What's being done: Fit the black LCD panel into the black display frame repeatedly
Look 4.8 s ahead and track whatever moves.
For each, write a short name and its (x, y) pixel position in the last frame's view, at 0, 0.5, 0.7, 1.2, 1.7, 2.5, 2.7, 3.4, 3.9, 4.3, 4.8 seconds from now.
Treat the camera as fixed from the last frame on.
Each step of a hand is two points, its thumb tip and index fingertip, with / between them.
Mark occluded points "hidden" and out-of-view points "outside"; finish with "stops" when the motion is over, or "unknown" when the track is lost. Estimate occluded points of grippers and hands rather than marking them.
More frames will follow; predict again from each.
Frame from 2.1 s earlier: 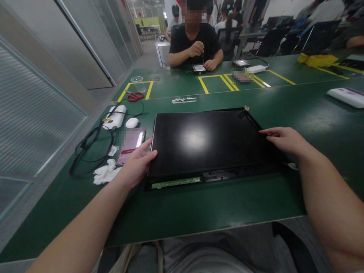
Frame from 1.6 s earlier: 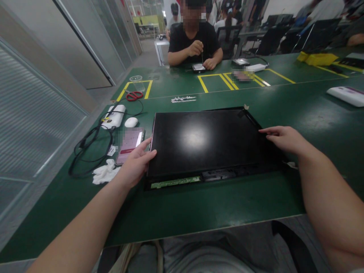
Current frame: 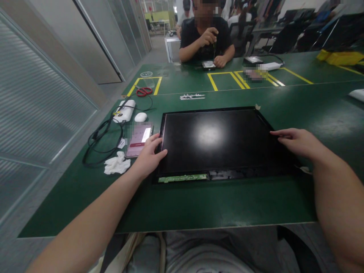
left hand: (167, 151)/(167, 141) (166, 151)/(167, 141) (166, 151)/(166, 140) (165, 153)/(164, 140) (159, 153)/(164, 139) (170, 162)/(167, 141) (170, 172)/(173, 149) (164, 171)/(175, 157) (174, 161)/(173, 142) (173, 160)/(173, 146) (171, 157)/(174, 146)

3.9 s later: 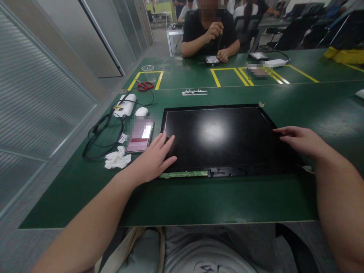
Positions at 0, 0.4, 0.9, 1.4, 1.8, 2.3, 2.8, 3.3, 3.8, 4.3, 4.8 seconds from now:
left hand: (175, 157)/(174, 138) (174, 156)/(174, 142) (172, 153)/(175, 143) (168, 152)/(168, 140) (169, 152)/(167, 138) (167, 151)/(168, 139) (161, 147)/(169, 139) (160, 142)/(164, 132) (160, 141)/(155, 132) (158, 138)/(153, 132) (158, 138)/(153, 130)

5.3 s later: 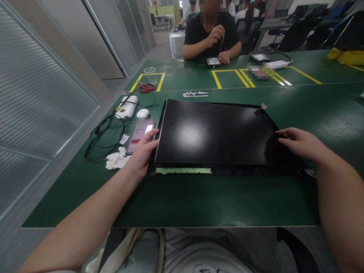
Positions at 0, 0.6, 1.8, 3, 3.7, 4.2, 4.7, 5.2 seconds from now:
black LCD panel: (219, 134) (219, 134) (220, 135) (231, 121) (293, 111) (338, 104) (335, 112) (327, 111)
left hand: (164, 141)/(158, 131) (166, 138)/(168, 127) (173, 148)/(171, 132) (162, 143)/(165, 126) (167, 141)/(182, 143) (182, 163)/(189, 160) stops
right hand: (277, 140)/(275, 135) (276, 141)/(274, 136) (273, 141)/(274, 136) (311, 121)/(299, 115) unknown

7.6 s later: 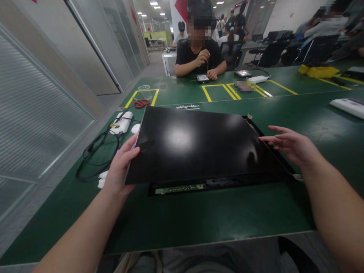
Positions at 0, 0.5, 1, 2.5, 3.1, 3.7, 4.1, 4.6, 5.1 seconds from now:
black LCD panel: (199, 144) (207, 146) (210, 147) stops
left hand: (142, 148)/(145, 133) (154, 150)/(150, 140) (158, 151)/(156, 141) (166, 158)/(161, 143) (167, 158)/(162, 144) stops
right hand: (274, 139)/(269, 128) (276, 136)/(272, 131) (275, 137)/(269, 133) (263, 143)/(260, 141) (264, 144)/(260, 141) (265, 142)/(263, 140) (271, 131)/(265, 139) (269, 133)/(265, 138) (268, 136)/(265, 138)

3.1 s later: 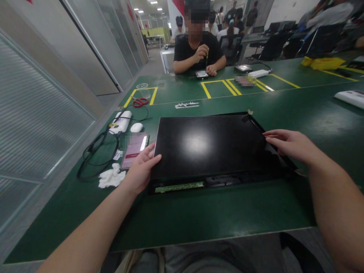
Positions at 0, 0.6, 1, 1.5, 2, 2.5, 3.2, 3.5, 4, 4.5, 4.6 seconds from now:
left hand: (166, 157)/(161, 143) (166, 158)/(161, 145) (165, 159)/(160, 146) (165, 160)/(160, 147) (165, 157)/(161, 145) (165, 162)/(164, 151) (168, 163)/(164, 153) (167, 162)/(164, 150) (172, 173)/(176, 164) (169, 181)/(177, 175) (168, 182)/(176, 176)
right hand: (265, 140)/(261, 137) (266, 138)/(263, 137) (272, 127)/(266, 135) (270, 128)/(266, 134) (269, 131)/(266, 134) (267, 133)/(266, 135) (269, 133)/(266, 133) (268, 134)/(266, 134) stops

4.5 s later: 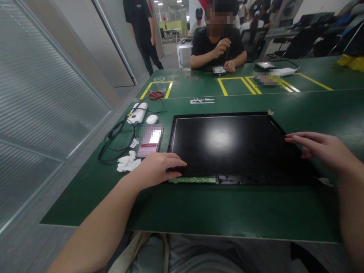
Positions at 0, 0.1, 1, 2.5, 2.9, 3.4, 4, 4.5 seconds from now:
left hand: (181, 173)/(189, 168) (180, 174)/(188, 169) (175, 172)/(184, 169) (170, 155)/(179, 148) (166, 158)/(180, 150) (166, 158)/(181, 150) (166, 159)/(181, 151) (169, 157)/(180, 149)

